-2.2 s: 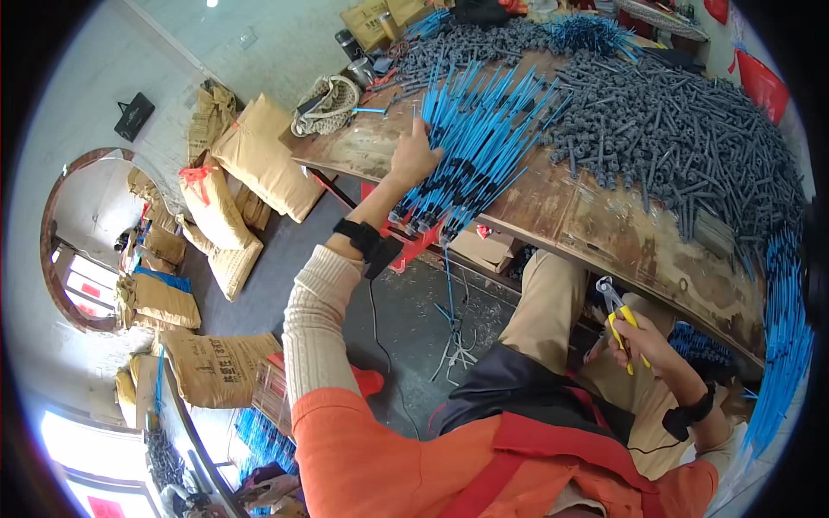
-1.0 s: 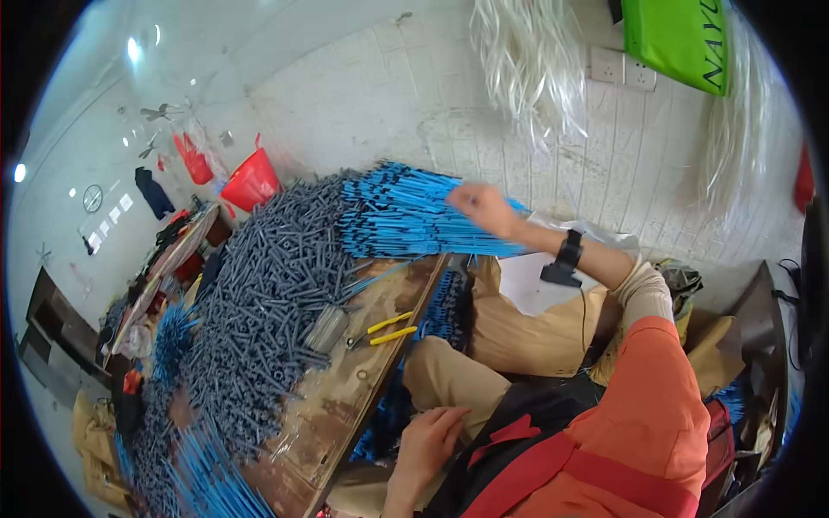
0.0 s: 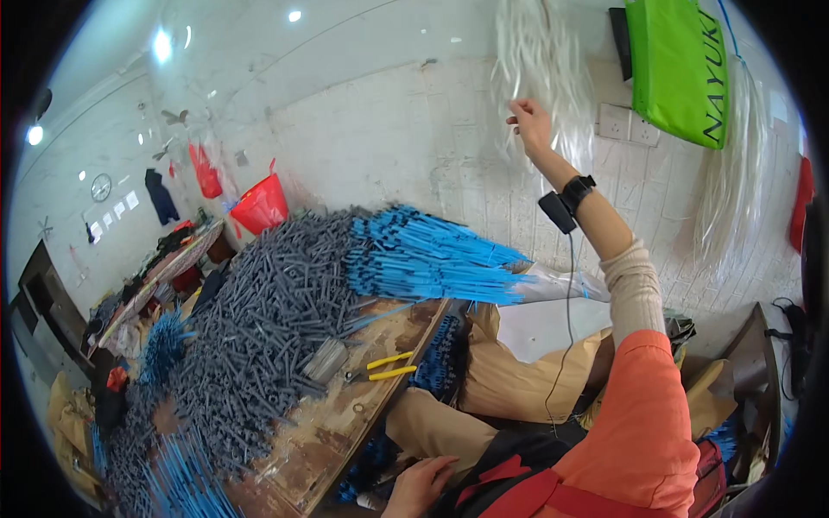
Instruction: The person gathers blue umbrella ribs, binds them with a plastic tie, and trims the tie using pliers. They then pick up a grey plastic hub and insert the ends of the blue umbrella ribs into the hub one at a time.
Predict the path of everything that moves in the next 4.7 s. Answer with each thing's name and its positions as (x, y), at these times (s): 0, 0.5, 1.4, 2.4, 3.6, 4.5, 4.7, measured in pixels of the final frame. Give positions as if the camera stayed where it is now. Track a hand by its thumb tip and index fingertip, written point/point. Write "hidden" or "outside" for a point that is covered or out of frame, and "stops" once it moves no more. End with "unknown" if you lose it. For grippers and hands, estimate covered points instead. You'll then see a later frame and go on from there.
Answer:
large bundle of blue umbrella ribs with grey hubs: (185, 484) (185, 484) (185, 484) outside outside outside (237, 495)
white plastic tie strip: hidden (229, 494) outside (212, 515) outside outside outside
left hand: (448, 470)/(451, 458) outside outside outside outside outside outside/(254, 511)
right hand: (513, 101)/(512, 106) outside outside (221, 502)/(233, 511) (323, 498)/(327, 508) (347, 512)/outside (300, 473)/(295, 473)

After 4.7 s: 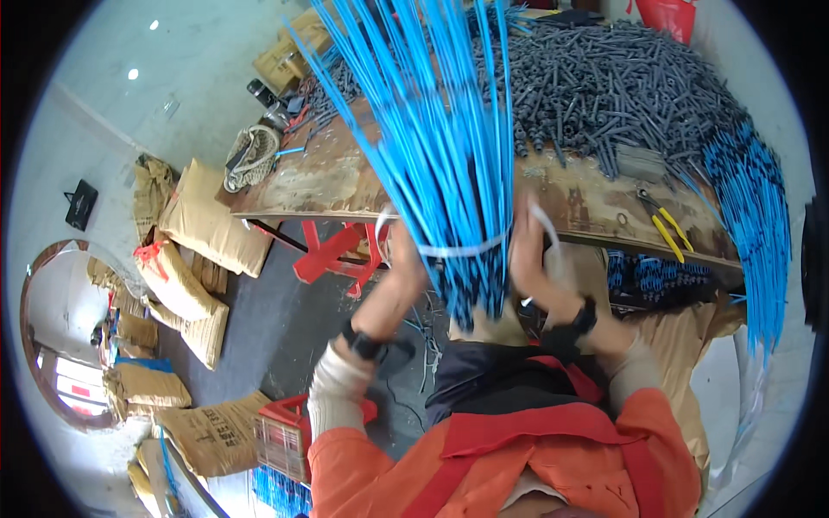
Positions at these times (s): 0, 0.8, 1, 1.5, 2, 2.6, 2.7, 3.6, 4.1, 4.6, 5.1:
large bundle of blue umbrella ribs with grey hubs: (443, 162) (377, 182) (392, 253) (457, 311) (469, 318) (425, 432) (424, 432) (437, 389) (429, 325) (436, 314) (477, 298)
white plastic tie strip: (464, 251) (430, 222) (374, 328) (370, 371) (379, 384) (522, 414) (530, 400) (517, 373) (503, 330) (496, 310) (511, 297)
left hand: (406, 196)/(432, 188) (416, 185)/(429, 177) (425, 235)/(440, 232) (466, 284)/(482, 287) (487, 302)/(500, 311) (489, 346)/(502, 360) (493, 344)/(503, 358) (497, 328)/(509, 339) (488, 346)/(495, 347) (503, 350)/(504, 350) (506, 289)/(504, 296)
right hand: (512, 204)/(504, 198) (467, 188)/(479, 176) (418, 276)/(434, 274) (408, 316)/(412, 310) (404, 336)/(411, 324) (521, 400)/(521, 400) (520, 384)/(521, 386) (560, 409)/(570, 406) (512, 318)/(510, 319) (493, 284)/(505, 289) (543, 333)/(541, 321)

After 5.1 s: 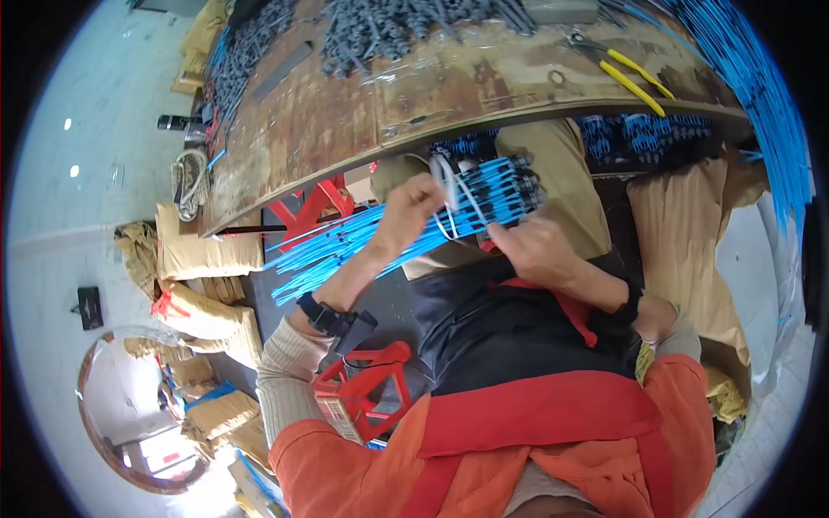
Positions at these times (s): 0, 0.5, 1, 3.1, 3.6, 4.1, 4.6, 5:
large bundle of blue umbrella ribs with grey hubs: (402, 227) (409, 226) (458, 283) (451, 284) (451, 282) (451, 279) (450, 273) (454, 272)
white plastic tie strip: (453, 207) (436, 218) (437, 312) (488, 232) (481, 234) (490, 232) (486, 236) (489, 228)
left hand: (445, 200)/(446, 209) (434, 175)/(427, 182) (444, 286)/(444, 282) (468, 240)/(469, 237) (468, 235)/(459, 230) (491, 232)/(487, 233) (479, 235)/(473, 232) (479, 240)/(478, 238)
right hand: (507, 238)/(501, 225) (464, 273)/(458, 260) (461, 242)/(471, 238) (491, 226)/(486, 232) (503, 236)/(502, 232) (491, 233)/(500, 240) (498, 242)/(502, 236) (497, 224)/(493, 214)

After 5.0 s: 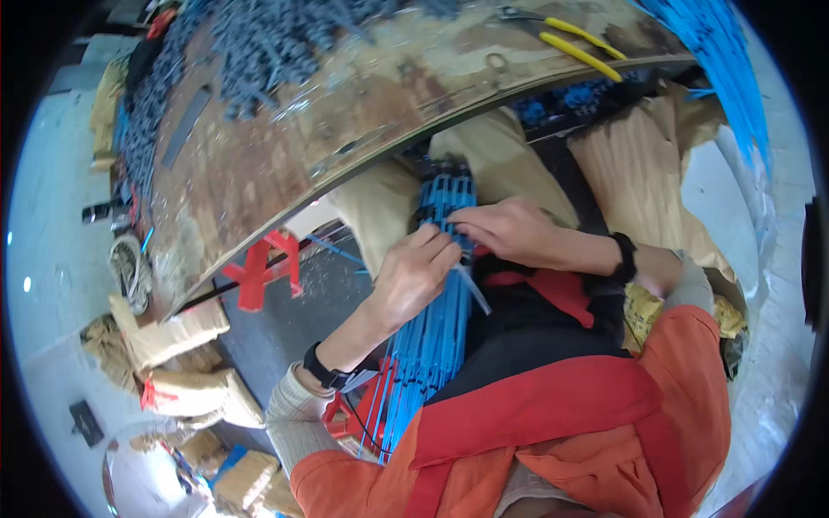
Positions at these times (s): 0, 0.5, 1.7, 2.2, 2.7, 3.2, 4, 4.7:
large bundle of blue umbrella ribs with grey hubs: (434, 304) (436, 293) (455, 213) hidden hidden hidden hidden hidden
left hand: (448, 261)/(448, 262) (442, 244)/(441, 242) (423, 286)/(434, 276) (494, 219)/(502, 213) (540, 174)/(548, 174) (555, 222)/(560, 217) (554, 168)/(565, 139) (543, 46)/(557, 37)
right hand: (463, 240)/(456, 230) (458, 243)/(444, 238) (522, 164)/(480, 155) (521, 96)/(523, 87) (448, 107)/(441, 117) (464, 144)/(464, 139) (623, 5)/outside unknown

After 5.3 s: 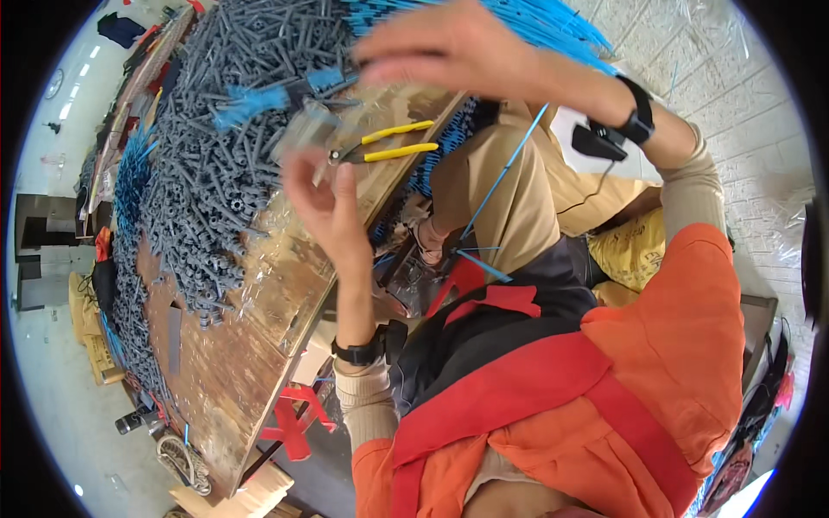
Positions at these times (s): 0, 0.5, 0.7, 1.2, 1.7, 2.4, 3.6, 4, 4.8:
small handful of blue umbrella ribs: (330, 80) (448, 198) (418, 225) (252, 463) (264, 506) hidden outside (332, 424) (347, 314)
left hand: (349, 159)/(347, 147) (414, 204)/(425, 204) (379, 240)/(387, 227) (222, 499)/(227, 496) outside outside outside (273, 432)/(259, 406) (284, 323)/(277, 316)
right hand: (386, 90)/(364, 70) (499, 184)/(481, 172) (495, 204)/(472, 192) (465, 281)/(468, 269) (396, 302)/(388, 295) (282, 339)/(272, 333) (401, 286)/(393, 280) (362, 311)/(363, 312) (393, 243)/(379, 237)

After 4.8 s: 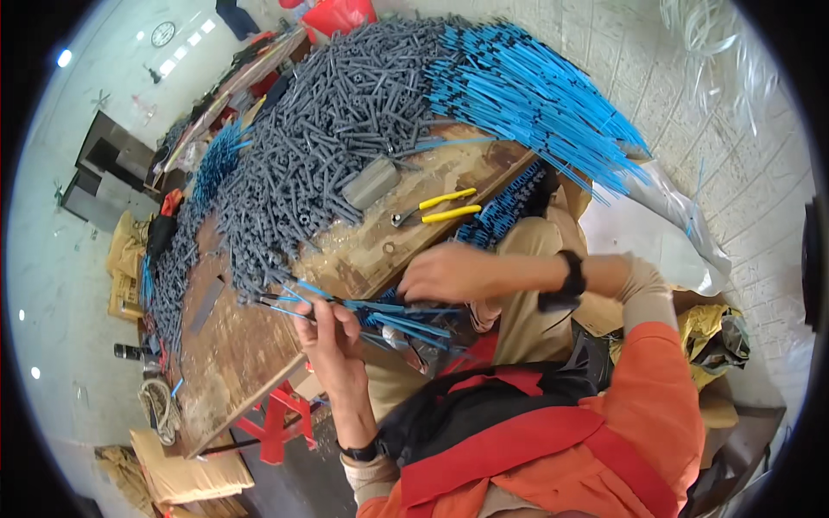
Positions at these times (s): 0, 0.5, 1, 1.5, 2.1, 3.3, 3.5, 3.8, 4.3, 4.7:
small handful of blue umbrella ribs: (363, 317) (395, 234) (387, 200) (331, 245) (404, 194) (396, 201) (377, 204) (320, 314) (359, 222) (356, 225)
left hand: (314, 304)/(312, 299) (396, 231)/(405, 221) (374, 166)/(367, 158) (331, 269)/(329, 255) (379, 148)/(377, 147) (375, 133)/(374, 131) (359, 161)/(356, 156) (265, 335)/(274, 322) (349, 187)/(350, 174) (328, 174)/(323, 162)
right hand: (417, 283)/(409, 276) (484, 98)/(487, 94) (423, 149)/(420, 147) (461, 98)/(466, 94) (393, 167)/(398, 162) (406, 138)/(411, 133) (422, 125)/(429, 129) (477, 114)/(481, 111) (464, 88)/(466, 82) (389, 140)/(391, 131)

